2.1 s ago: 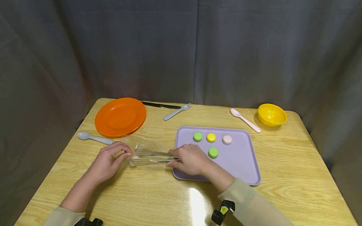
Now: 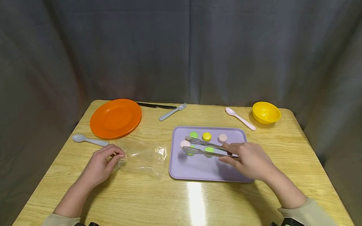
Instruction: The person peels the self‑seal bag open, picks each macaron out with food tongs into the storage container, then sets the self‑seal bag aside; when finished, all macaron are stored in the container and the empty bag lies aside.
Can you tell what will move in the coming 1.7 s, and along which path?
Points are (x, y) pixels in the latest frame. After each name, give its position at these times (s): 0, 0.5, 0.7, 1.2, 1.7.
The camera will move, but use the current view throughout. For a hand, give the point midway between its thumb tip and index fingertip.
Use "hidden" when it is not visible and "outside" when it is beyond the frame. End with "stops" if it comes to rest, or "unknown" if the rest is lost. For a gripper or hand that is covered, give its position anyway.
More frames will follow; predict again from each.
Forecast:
metal food tongs: (212, 149) (240, 153) (246, 155) (251, 157) (275, 149)
pink macaron: (185, 145) (214, 145) (221, 148) (224, 151) (224, 151)
left hand: (127, 154) (126, 153) (127, 153) (127, 152) (135, 158)
right hand: (222, 157) (245, 157) (251, 159) (257, 163) (275, 156)

